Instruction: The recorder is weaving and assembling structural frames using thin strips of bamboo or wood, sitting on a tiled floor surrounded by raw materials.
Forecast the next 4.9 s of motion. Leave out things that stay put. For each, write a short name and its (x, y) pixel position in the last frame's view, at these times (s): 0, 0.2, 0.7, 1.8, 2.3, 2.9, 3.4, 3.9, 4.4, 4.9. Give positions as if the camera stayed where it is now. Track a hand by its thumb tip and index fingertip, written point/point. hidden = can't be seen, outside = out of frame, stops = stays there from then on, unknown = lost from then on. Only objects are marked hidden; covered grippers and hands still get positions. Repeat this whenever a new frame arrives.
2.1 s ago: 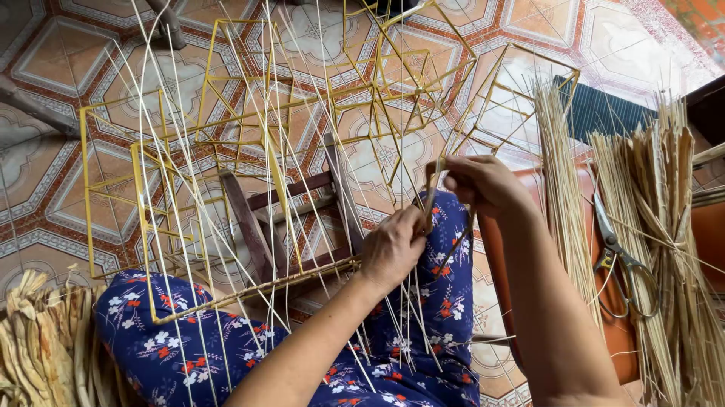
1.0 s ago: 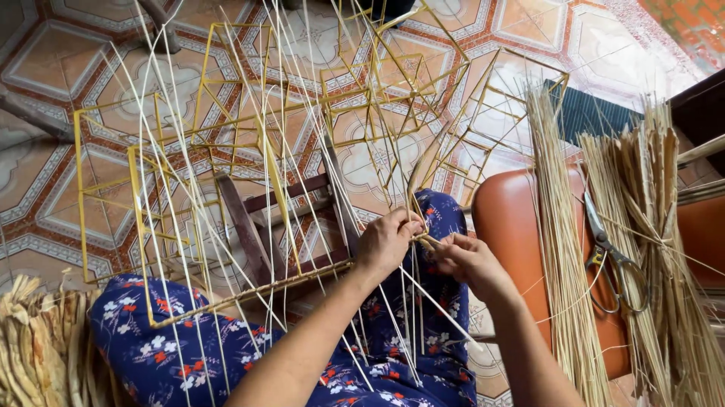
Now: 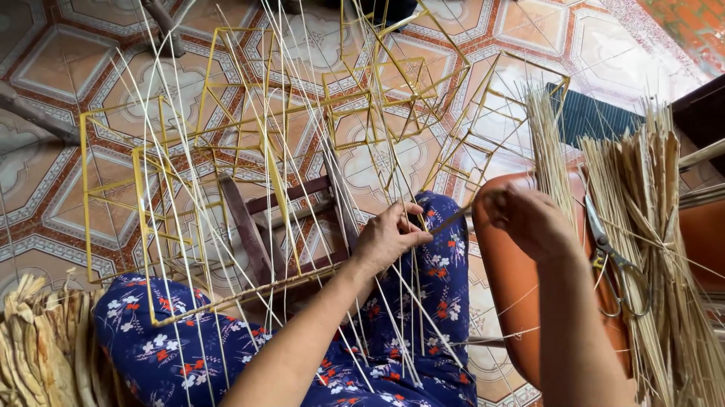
thin brown fiber strip: (455, 217) (443, 169) (408, 198) (484, 228) (490, 199) (496, 221) (486, 219) (441, 251) (465, 249) (448, 227)
left hand: (430, 237)/(420, 213) (432, 229)/(422, 227) (421, 225)/(417, 227) (437, 226)/(431, 226) (445, 224)/(446, 223) (435, 214)/(436, 218) (437, 214)/(435, 216) (439, 214)/(431, 213) (438, 212)/(430, 213) (424, 214)/(425, 210)
right hand: (513, 188)/(497, 199) (451, 166)/(441, 173) (423, 210)/(412, 205) (553, 231)/(549, 225) (477, 218)/(483, 189) (448, 228)/(450, 228) (525, 230)/(534, 224) (447, 277)/(439, 282) (473, 279)/(466, 271) (426, 246)/(430, 247)

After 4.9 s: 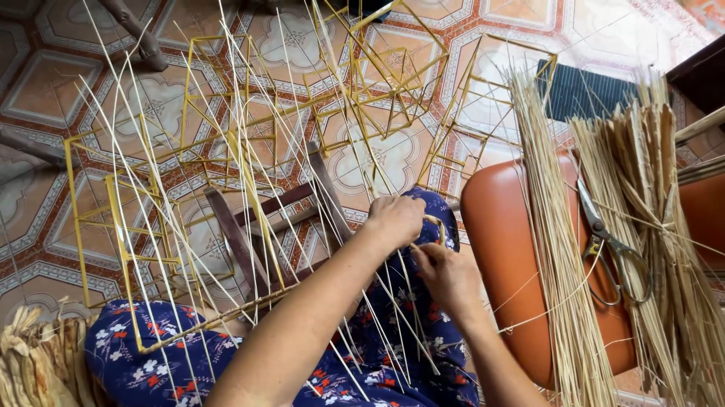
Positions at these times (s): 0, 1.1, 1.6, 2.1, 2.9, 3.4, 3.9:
thin brown fiber strip: (438, 230) (430, 221) (425, 222) (496, 199) (476, 197) (458, 217) (440, 207)
left hand: (413, 218)/(415, 213) (417, 223)/(413, 212) (420, 209)/(412, 207) (411, 231)/(418, 223) (420, 224)/(415, 231) (422, 221)/(423, 217) (405, 224)/(402, 213)
right hand: (415, 252)/(420, 251) (413, 228)/(409, 241) (417, 240)/(416, 241) (525, 187)/(522, 187) (502, 196)/(505, 181) (467, 243)/(467, 242) (417, 223)/(418, 220)

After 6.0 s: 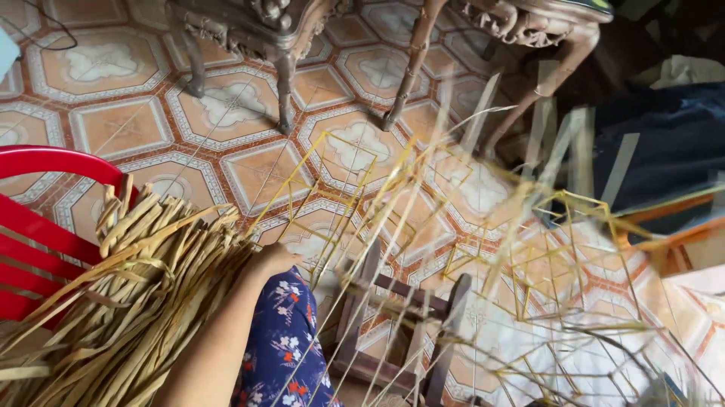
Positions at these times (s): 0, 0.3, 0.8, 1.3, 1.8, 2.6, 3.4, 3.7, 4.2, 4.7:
yellow wire frame with white spokes: hidden hidden hidden (477, 177) (306, 134) (288, 166) (284, 171) stops
bare yellow rectangular wire frame: (317, 203) (317, 203) (320, 193) (250, 79) (187, 64) (211, 86) (406, 142) (474, 247) (488, 288) (461, 294)
left hand: (303, 259)/(284, 258) (309, 269)/(303, 281) (315, 243)/(318, 243) (281, 180)/(268, 163) (227, 177)/(202, 150) (243, 185)/(224, 161) (289, 214)/(301, 201) (328, 276)/(343, 265) (326, 323)/(347, 310) (332, 335)/(341, 304)

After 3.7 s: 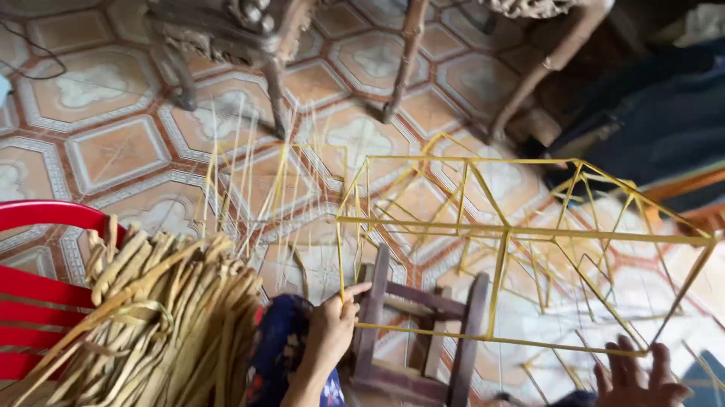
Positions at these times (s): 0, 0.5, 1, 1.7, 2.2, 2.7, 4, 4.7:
bare yellow rectangular wire frame: (498, 249) (519, 293) (490, 300) (486, 314) (479, 302) (481, 298) (484, 298) (496, 331)
dried fiber stalk strip: hidden hidden hidden hidden hidden hidden (201, 356) outside
left hand: (348, 298)/(362, 284) (353, 347)/(372, 331) (360, 361)/(365, 327) (364, 362)/(346, 333) outside outside (208, 360)/(212, 362) outside
right hand: (687, 380)/(661, 350) outside/(633, 397) (609, 404)/(590, 400) outside outside/(595, 402) outside/(598, 396) outside/(601, 394) outside

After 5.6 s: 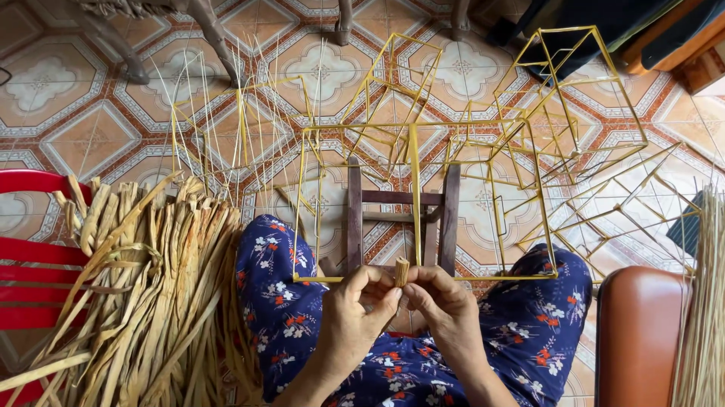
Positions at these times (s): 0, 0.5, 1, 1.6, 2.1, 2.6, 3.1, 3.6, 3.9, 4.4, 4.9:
dried fiber stalk strip: (401, 275) (404, 278) (409, 276) (404, 280) (409, 280) (385, 261) (306, 283) (255, 281) (365, 314) (237, 259) (469, 327)
split half of dried fiber stalk: hidden hidden hidden hidden hidden (475, 264) (589, 323) (522, 313) (456, 304) hidden hidden
left hand: (399, 293)/(393, 288) (400, 293)/(389, 287) (403, 293)/(397, 291) (402, 291)/(395, 286) (404, 289)/(401, 286) (318, 259)/(326, 256) (153, 256)/(158, 261) (138, 269)/(157, 274) (283, 274)/(306, 267) (237, 268)/(245, 270) (382, 265)/(399, 263)
right hand: (409, 289)/(404, 277) (413, 292)/(411, 284) (411, 292)/(411, 283) (413, 284)/(409, 285) (408, 289)/(405, 281) (513, 265)/(506, 260) (724, 344)/(718, 338) outside (456, 369)/(459, 321) outside outside/(691, 374)

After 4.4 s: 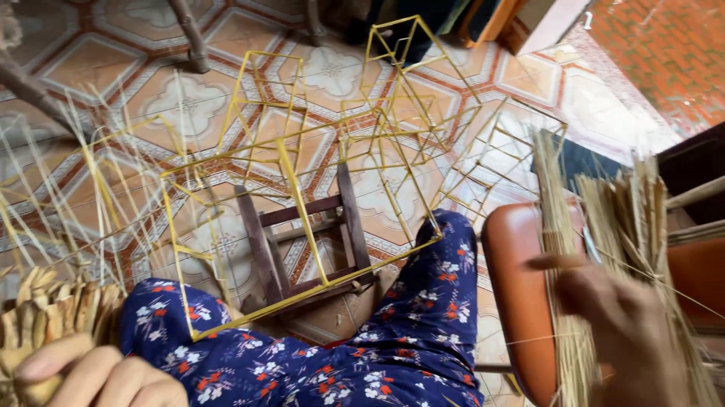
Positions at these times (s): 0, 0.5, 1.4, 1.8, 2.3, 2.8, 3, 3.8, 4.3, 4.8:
bare yellow rectangular wire frame: (304, 213) (304, 213) (304, 213) (304, 213) (304, 213) (304, 213) (304, 213) (290, 204) stops
dried fiber stalk strip: (23, 364) (348, 314) (299, 306) (263, 321) (263, 320) (244, 328) (228, 342) (222, 350) (240, 363) (178, 190)
left hand: (34, 372)/(31, 373) (245, 291)/(264, 282) (159, 347)/(162, 331) (175, 335)/(173, 307) (175, 333)/(187, 325) (170, 335)/(176, 334) (163, 342)/(170, 340) (170, 345)/(174, 334) (177, 341)/(181, 334) (183, 330)/(180, 328)
right hand: (581, 274)/(557, 273) (557, 294)/(539, 273) (338, 301)/(333, 300) (315, 307)/(307, 309) (317, 304)/(311, 303) (288, 323)/(285, 317) (271, 351)/(268, 344) (178, 342)/(172, 346) (163, 363)/(156, 370) (198, 266)/(189, 299)

